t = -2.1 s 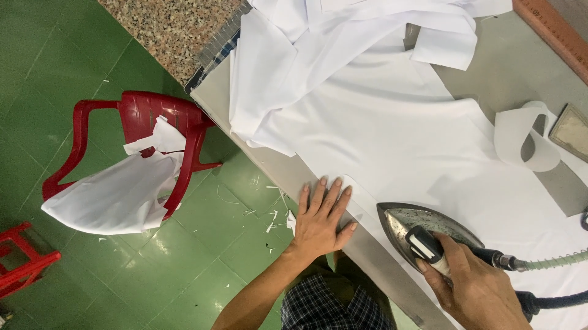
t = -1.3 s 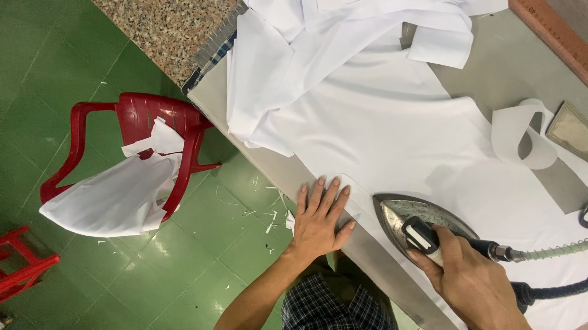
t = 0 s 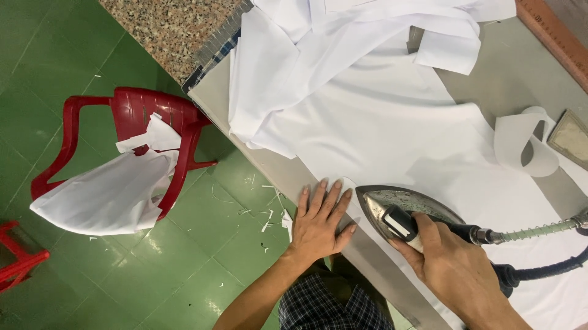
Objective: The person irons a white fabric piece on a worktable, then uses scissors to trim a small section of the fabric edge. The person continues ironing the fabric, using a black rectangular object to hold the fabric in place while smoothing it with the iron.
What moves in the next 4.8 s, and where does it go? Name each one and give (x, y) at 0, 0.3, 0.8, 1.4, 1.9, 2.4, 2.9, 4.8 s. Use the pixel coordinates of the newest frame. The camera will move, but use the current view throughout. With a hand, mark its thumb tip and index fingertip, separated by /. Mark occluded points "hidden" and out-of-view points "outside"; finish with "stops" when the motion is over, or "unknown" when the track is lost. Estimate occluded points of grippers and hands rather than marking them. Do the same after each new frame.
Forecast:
steam iron with hose: (411, 225) (409, 224) (402, 214) (400, 214) (401, 217) (396, 212) (393, 211) (385, 218)
left hand: (356, 223)/(351, 190) (357, 224)/(351, 190) (356, 222)/(347, 188) (352, 221)/(339, 184) (351, 221)/(339, 184) (351, 221)/(337, 184) (350, 222)/(336, 184) outside
right hand: (396, 246)/(420, 214) (395, 247)/(419, 213) (381, 231)/(411, 209) (380, 227)/(410, 208) (380, 235)/(412, 212) (374, 225)/(406, 206) (373, 226)/(403, 204) (361, 203)/(388, 193)

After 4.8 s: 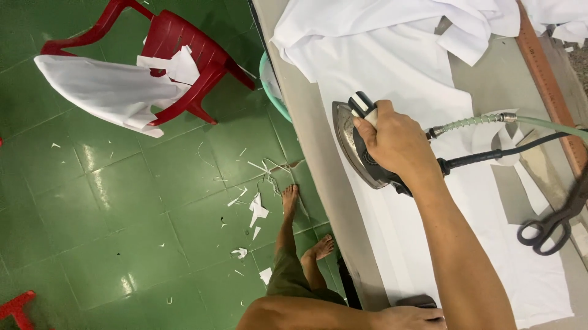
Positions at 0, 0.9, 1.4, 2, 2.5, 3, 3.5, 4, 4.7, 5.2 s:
steam iron with hose: (372, 145) (373, 145) (377, 145) (369, 129) (358, 109) (364, 129) (360, 124) stops
black rectangular block: (416, 307) (398, 246) (393, 243) (392, 240) stops
left hand: outside (422, 246)/(413, 200) (413, 270)/(418, 241) (410, 268)/(416, 238) (413, 266)/(412, 239) (406, 254)/(407, 227) (403, 251)/(407, 224) stops
right hand: (359, 120)/(382, 126) (356, 119)/(380, 123) (356, 120)/(378, 123) (349, 106)/(374, 112) (339, 82)/(364, 91) (346, 103)/(370, 113) (344, 97)/(370, 106) (353, 97)/(366, 105) (353, 101)/(365, 86) (352, 99)/(365, 86)

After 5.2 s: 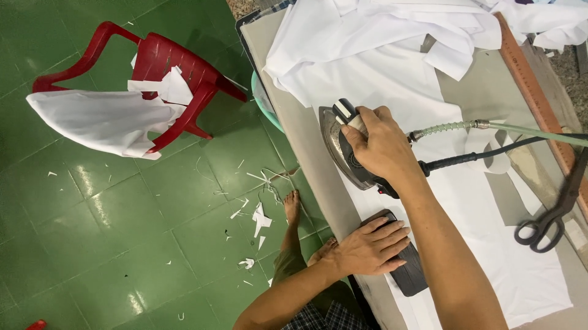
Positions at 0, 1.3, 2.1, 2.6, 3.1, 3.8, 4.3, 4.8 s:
black rectangular block: (395, 252) (396, 252) (397, 250) (390, 240) (390, 237) (379, 229) (406, 244) (405, 244)
left hand: (406, 262)/(408, 240) (406, 260)/(408, 239) (397, 287)/(417, 243) (387, 250)/(415, 245) (392, 252)/(414, 244) (391, 238)/(393, 242) (389, 257)/(419, 248) (388, 256)/(416, 246)
right hand: (347, 127)/(358, 111) (348, 127)/(359, 110) (337, 118)/(364, 121) (339, 121)/(361, 125) (336, 118)/(360, 121) (334, 126)/(361, 124) (338, 129)/(361, 129) (342, 128)/(362, 127)

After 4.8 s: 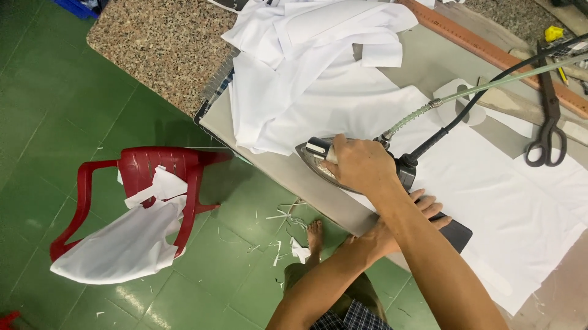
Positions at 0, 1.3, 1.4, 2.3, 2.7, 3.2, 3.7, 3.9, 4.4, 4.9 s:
steam iron with hose: (349, 165) (350, 165) (351, 165) (328, 150) (328, 151) (326, 150) (325, 151) (323, 151) (358, 179) (422, 223)
black rectangular block: (438, 224) (438, 222) (438, 220) (437, 215) (436, 216) (435, 216) (381, 252) (294, 247) (286, 150) (348, 176)
left hand: (430, 242)/(448, 221) (430, 244)/(448, 222) (431, 240)/(439, 224) (418, 233)/(432, 217) (429, 237)/(447, 218) (429, 238)/(450, 221) (390, 279)/(397, 243) (287, 261)/(300, 255) (295, 169)/(281, 136) (343, 195)/(372, 168)
right hand: (329, 164)/(344, 153) (327, 165)/(345, 156) (329, 167)/(346, 157) (297, 140)/(316, 133) (297, 139)/(316, 135) (294, 140)/(314, 134) (291, 140)/(315, 132) (290, 144)/(314, 135) (348, 180)/(362, 177) (440, 239)/(452, 235)

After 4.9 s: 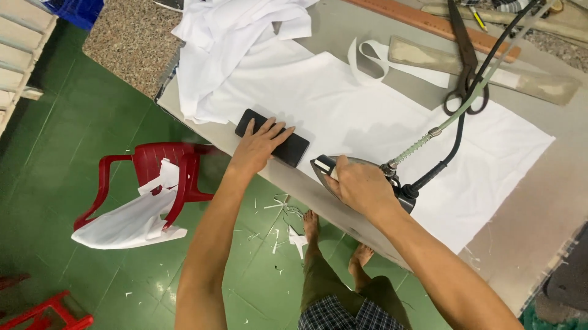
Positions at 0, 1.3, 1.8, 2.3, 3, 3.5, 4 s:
steam iron with hose: (356, 184) (389, 203) (500, 266) (584, 249) outside stops
black rectangular block: (272, 138) (305, 153) (427, 228) (585, 197) stops
large black tailor scissors: (468, 60) (468, 60) (468, 60) (468, 60) (460, 62) (475, 47) (483, 34)
left hand: (270, 156)/(293, 130) (302, 173)/(326, 147) (425, 249)/(453, 224) (574, 232)/outside (379, 169)/(371, 152) (357, 141)/(352, 128) (343, 154)/(339, 144)
right hand: (332, 181)/(347, 180) (368, 207)/(387, 204) (538, 283)/(547, 283) outside (452, 115)/(461, 94) (482, 84)/(483, 71) (451, 77)/(446, 61)

